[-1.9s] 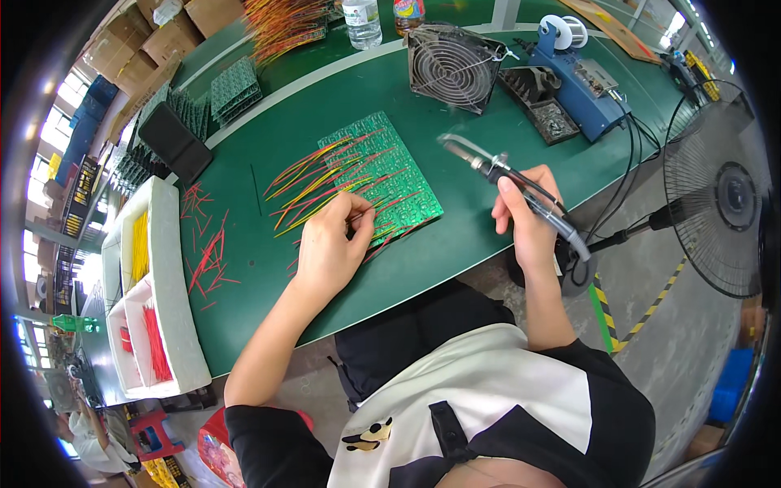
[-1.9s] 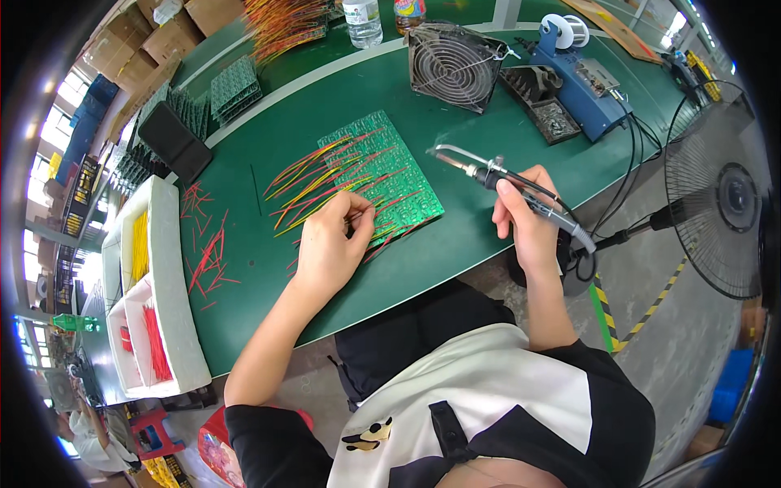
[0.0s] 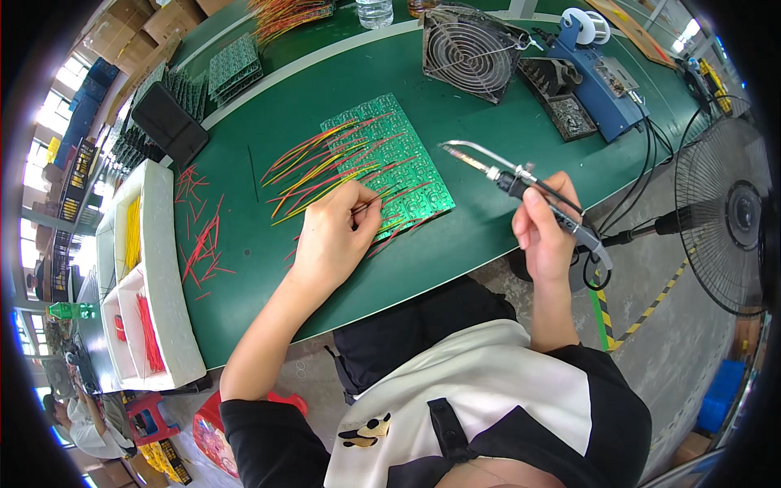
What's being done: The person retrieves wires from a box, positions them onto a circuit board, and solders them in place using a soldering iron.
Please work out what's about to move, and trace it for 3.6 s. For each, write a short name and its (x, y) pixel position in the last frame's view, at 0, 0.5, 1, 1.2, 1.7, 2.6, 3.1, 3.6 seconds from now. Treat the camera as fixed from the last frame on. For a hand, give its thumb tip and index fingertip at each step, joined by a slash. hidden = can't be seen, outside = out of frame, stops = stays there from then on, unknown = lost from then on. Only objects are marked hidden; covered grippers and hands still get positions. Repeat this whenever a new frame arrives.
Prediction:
soldering iron with solder feeder: (527, 193) (553, 170) (568, 177) (565, 178) (560, 179) (527, 201) (500, 227) (498, 228)
green circuit board with red and yellow wires: (389, 162) (389, 162) (379, 142) (378, 142) (379, 149) stops
right hand: (529, 189)/(537, 197) (547, 165)/(556, 174) (564, 170)/(571, 176) (555, 169)/(565, 172) (551, 171)/(561, 174) (522, 198)/(535, 202) (489, 224)/(509, 226) (486, 225)/(506, 228)

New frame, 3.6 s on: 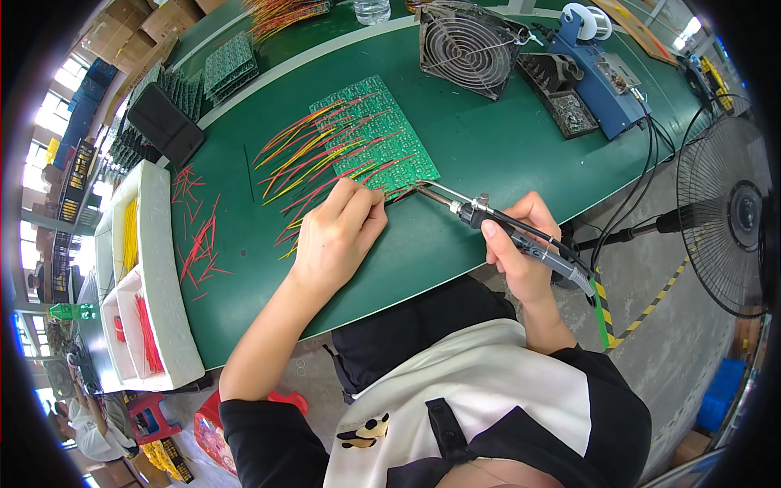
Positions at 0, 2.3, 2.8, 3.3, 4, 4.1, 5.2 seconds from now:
soldering iron with solder feeder: (498, 227) (549, 156) (548, 160) (540, 163) (547, 163) (543, 164) (553, 160)
right hand: (485, 224)/(506, 227) (533, 144)/(540, 155) (540, 152)/(545, 163) (531, 157)/(539, 167) (534, 157)/(543, 165) (535, 155)/(542, 165) (542, 151)/(548, 161)

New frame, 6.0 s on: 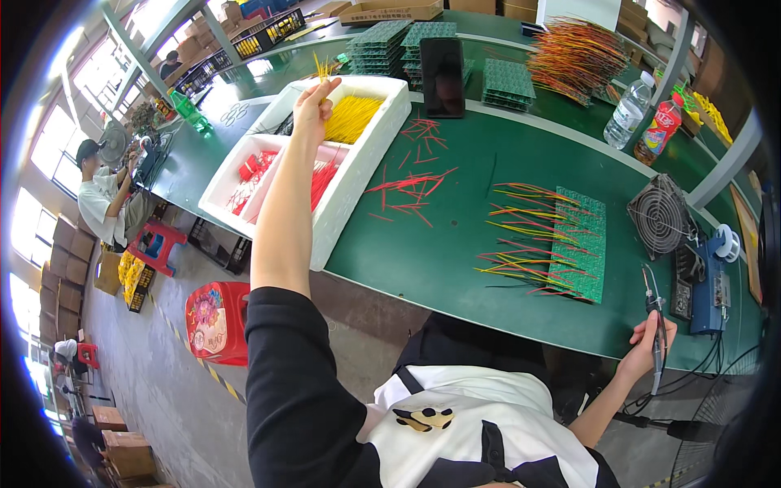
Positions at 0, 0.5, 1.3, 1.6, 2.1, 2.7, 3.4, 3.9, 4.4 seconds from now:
soldering iron with solder feeder: (656, 319) (656, 319) (660, 320) (657, 316) (660, 319) (657, 305) (642, 306) (640, 305) (630, 305)
small bunch of yellow wires: (323, 79) (323, 85) (425, 62) (557, 168) (566, 188) (553, 176) (557, 183) (555, 199) (560, 212)
left hand: (325, 80)/(328, 82) (326, 81)/(322, 85) (443, 82)/(434, 84) (552, 177)/(542, 170) (566, 212)/(556, 204) (560, 197)/(556, 198) (563, 195)/(557, 204) (552, 216)/(553, 214) (559, 224)/(558, 220)

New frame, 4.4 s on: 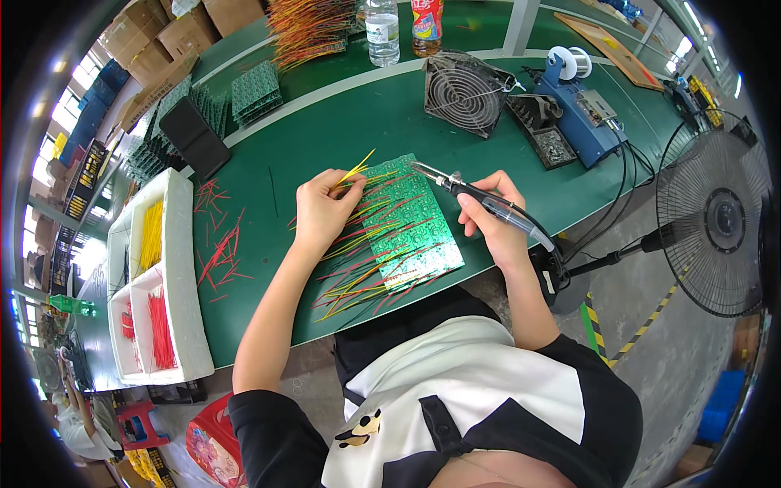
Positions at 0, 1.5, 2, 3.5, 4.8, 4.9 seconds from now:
soldering iron with solder feeder: (483, 200) hidden (478, 199) (523, 185) (537, 184) (543, 186)
small bunch of yellow wires: (353, 172) (354, 174) (353, 172) (354, 173) (325, 138) (330, 135)
left hand: (359, 183)/(357, 179) (358, 182)/(356, 178) (359, 182)/(356, 178) (360, 186)/(357, 180) (334, 147)/(329, 152) (339, 148)/(335, 152)

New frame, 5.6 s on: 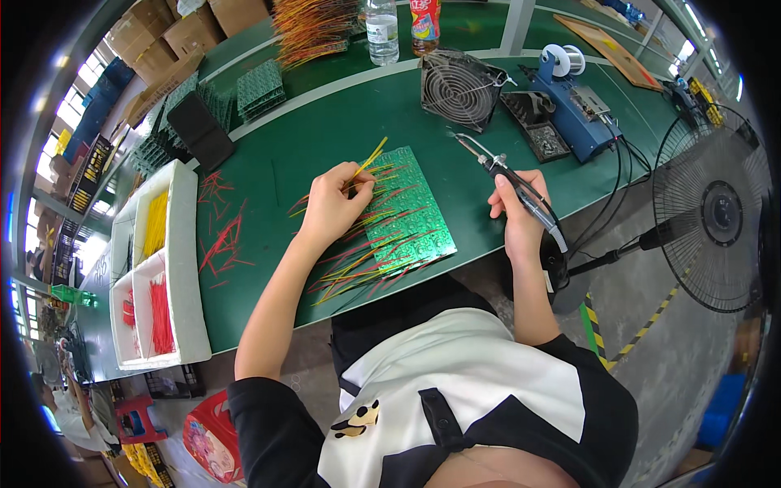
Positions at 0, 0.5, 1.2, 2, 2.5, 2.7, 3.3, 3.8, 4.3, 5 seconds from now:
soldering iron with solder feeder: (512, 183) (504, 196) (478, 214) (516, 189) (522, 186) (526, 187) (533, 189) (513, 198) (500, 205) (481, 219)
green circuit board with red and yellow wires: (404, 209) (404, 209) (404, 209) (404, 209) (404, 209) (401, 199) (394, 185) stops
small bunch of yellow wires: (366, 165) (377, 173) (380, 177) (382, 178) (422, 232) (428, 227) (378, 161) (379, 176) (374, 178) (367, 183)
left hand: (367, 185)/(365, 184) (372, 194)/(371, 190) (373, 195)/(371, 191) (373, 193)/(371, 188) (407, 231)/(404, 223) (425, 250)/(415, 228) (371, 179)/(362, 176) (369, 186)/(364, 190) (367, 183)/(366, 183) (365, 191)/(362, 192)
right hand: (501, 176)/(509, 179) (490, 191)/(501, 193) (463, 208)/(477, 212) (504, 184)/(513, 189) (511, 178)/(519, 185) (516, 179)/(523, 185) (524, 181)/(532, 183) (500, 192)/(510, 190) (486, 200)/(496, 196) (462, 213)/(474, 210)

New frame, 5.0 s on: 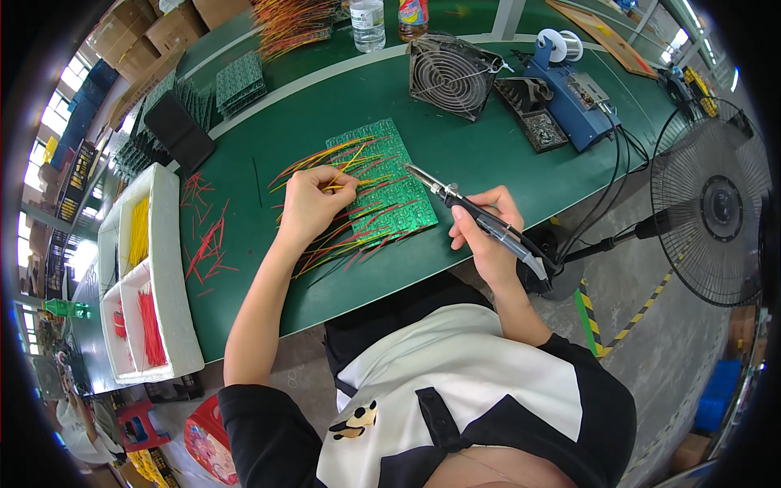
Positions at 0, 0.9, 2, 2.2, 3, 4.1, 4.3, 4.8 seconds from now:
soldering iron with solder feeder: (476, 215) (470, 216) (518, 187) (512, 187) (511, 191) (494, 223) stops
small bunch of yellow wires: (354, 178) (354, 179) (344, 192) (376, 210) (390, 198) (391, 200) stops
left hand: (352, 187)/(349, 187) (352, 187)/(351, 187) (326, 204)/(327, 196) (367, 220)/(369, 210) (375, 206)/(378, 200) (379, 209)/(381, 200) stops
right hand: (456, 210)/(468, 205) (450, 212)/(463, 208) (502, 178)/(512, 182) (496, 179)/(508, 180) (498, 186)/(512, 182) (474, 222)/(489, 220) stops

